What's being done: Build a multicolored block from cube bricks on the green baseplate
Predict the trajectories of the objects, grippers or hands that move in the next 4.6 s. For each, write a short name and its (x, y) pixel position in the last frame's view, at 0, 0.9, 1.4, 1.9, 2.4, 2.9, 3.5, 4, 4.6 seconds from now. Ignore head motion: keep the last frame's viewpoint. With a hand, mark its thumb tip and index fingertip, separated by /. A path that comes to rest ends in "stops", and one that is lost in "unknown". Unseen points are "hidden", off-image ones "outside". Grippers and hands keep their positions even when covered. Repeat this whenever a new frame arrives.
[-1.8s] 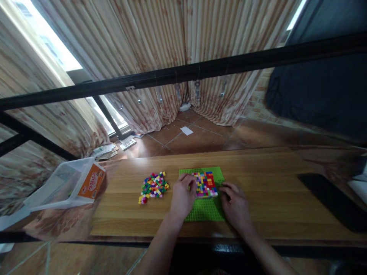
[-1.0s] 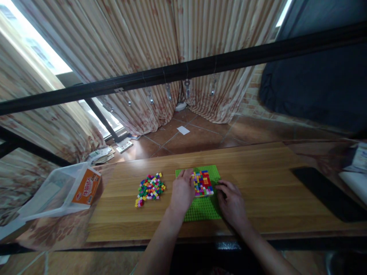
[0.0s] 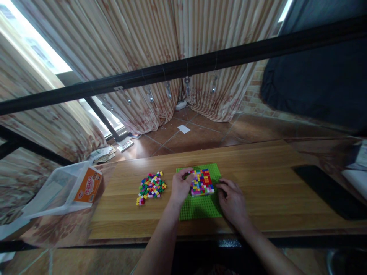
yellow cube brick: hidden hidden hidden hidden hidden (177, 223) (154, 227) hidden hidden
left hand: (194, 175)/(194, 170) (161, 199)/(162, 194) (144, 202)/(145, 198) (146, 198)/(147, 196) (164, 198)/(164, 197) (178, 227)/(176, 225) (157, 228)/(156, 227) (138, 211)/(137, 201) (140, 210)/(142, 202)
right hand: (221, 190)/(215, 187) (220, 192)/(217, 189) (220, 192)/(217, 189) (220, 192)/(218, 189) (220, 190)/(217, 188) (181, 226)/(180, 222) (160, 212)/(162, 217) (150, 196)/(146, 192) (147, 195)/(146, 198)

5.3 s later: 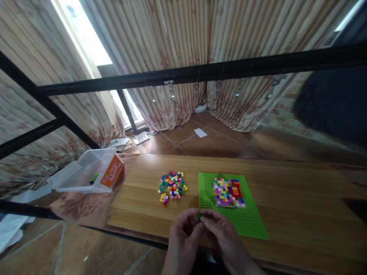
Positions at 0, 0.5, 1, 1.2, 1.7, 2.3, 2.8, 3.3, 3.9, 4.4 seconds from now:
yellow cube brick: hidden (201, 201) hidden hidden hidden hidden hidden (200, 197) (223, 207) (224, 188)
dark green cube brick: (198, 217) (214, 195) (216, 182) (216, 182) (216, 182) hidden hidden hidden hidden hidden
left hand: (204, 224)/(200, 216) (216, 199)/(213, 195) (220, 183)/(216, 184) (221, 184)/(216, 184) (215, 183)/(219, 188) (216, 181)/(219, 186) (216, 180)/(219, 187) (197, 185)/(205, 189) (211, 197)/(227, 196) (215, 195)/(209, 188)
right hand: (201, 218)/(200, 215) (225, 203)/(220, 206) (245, 196)/(240, 196) (243, 190)/(238, 189) (223, 179)/(221, 175) (222, 180)/(219, 176) (221, 180)/(219, 178) (240, 189)/(233, 187) (225, 211)/(220, 209) (226, 191)/(223, 191)

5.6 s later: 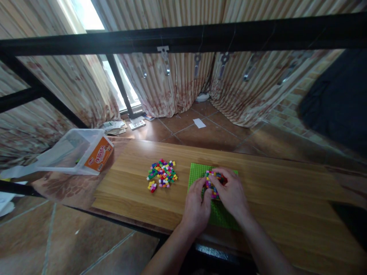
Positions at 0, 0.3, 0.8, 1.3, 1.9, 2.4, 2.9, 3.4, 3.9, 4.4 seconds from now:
left hand: (209, 190)/(209, 179) (210, 190)/(211, 179) (210, 192)/(210, 179) (188, 207)/(189, 196) (152, 194)/(150, 187) (155, 188)/(157, 183) (159, 185)/(159, 181) (156, 181)/(158, 177) (158, 175)/(159, 178) (184, 178)/(186, 181)
right hand: (211, 176)/(212, 172) (211, 176)/(211, 173) (211, 176)/(211, 173) (236, 184)/(232, 177) (242, 203)/(239, 195) (239, 203)/(237, 197) (238, 202)/(236, 197) (237, 203)/(235, 197) (237, 201)/(234, 197) (238, 200)/(233, 197)

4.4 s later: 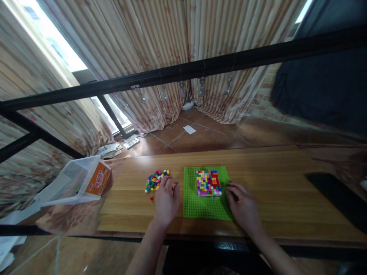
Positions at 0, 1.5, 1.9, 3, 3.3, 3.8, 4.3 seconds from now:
yellow cube brick: (173, 186) (198, 175) (199, 178) hidden hidden hidden hidden
green cube brick: hidden hidden hidden hidden (147, 191) (151, 201) (175, 218)
left hand: (177, 183)/(179, 185) (203, 178)/(202, 171) (204, 181)/(197, 171) (157, 196)/(159, 194) (149, 194)/(149, 190) (157, 198)/(156, 196) (179, 222)/(175, 218)
right hand: (228, 192)/(225, 190) (228, 191)/(224, 191) (228, 193)/(225, 191) (228, 196)/(228, 193) (228, 196)/(228, 193) (230, 195)/(229, 191) (177, 213)/(175, 213)

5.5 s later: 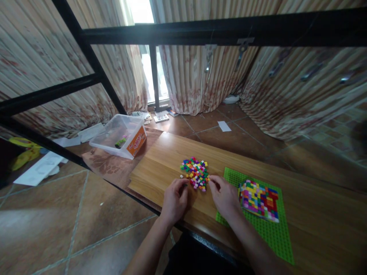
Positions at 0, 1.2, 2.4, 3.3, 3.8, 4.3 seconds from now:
green cube brick: hidden hidden hidden (231, 208) (262, 208) hidden
left hand: (186, 188)/(192, 183) (192, 186)/(195, 188) (190, 189)/(191, 187) (235, 213)/(230, 210) (258, 208)/(264, 207) (245, 194)/(250, 186)
right hand: (211, 181)/(206, 179) (205, 181)/(202, 177) (211, 188)/(207, 183) (236, 212)/(230, 207) (267, 213)/(260, 210) (262, 196)/(262, 201)

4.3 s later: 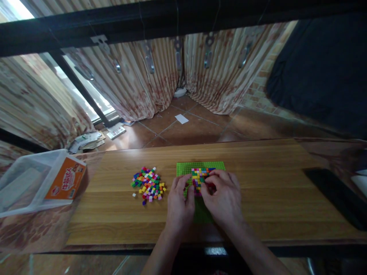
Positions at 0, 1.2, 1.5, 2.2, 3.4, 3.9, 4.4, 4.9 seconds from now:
left hand: (191, 187)/(193, 177) (193, 191)/(194, 178) (193, 191)/(194, 178) (190, 196)/(192, 183) (187, 188)/(192, 189) (195, 182)/(196, 182) (196, 181)/(199, 179) (197, 182)/(199, 182)
right hand: (204, 182)/(205, 186) (206, 175)/(209, 174) (203, 175)/(209, 172) (203, 174)/(208, 170) (237, 194)/(233, 192) stops

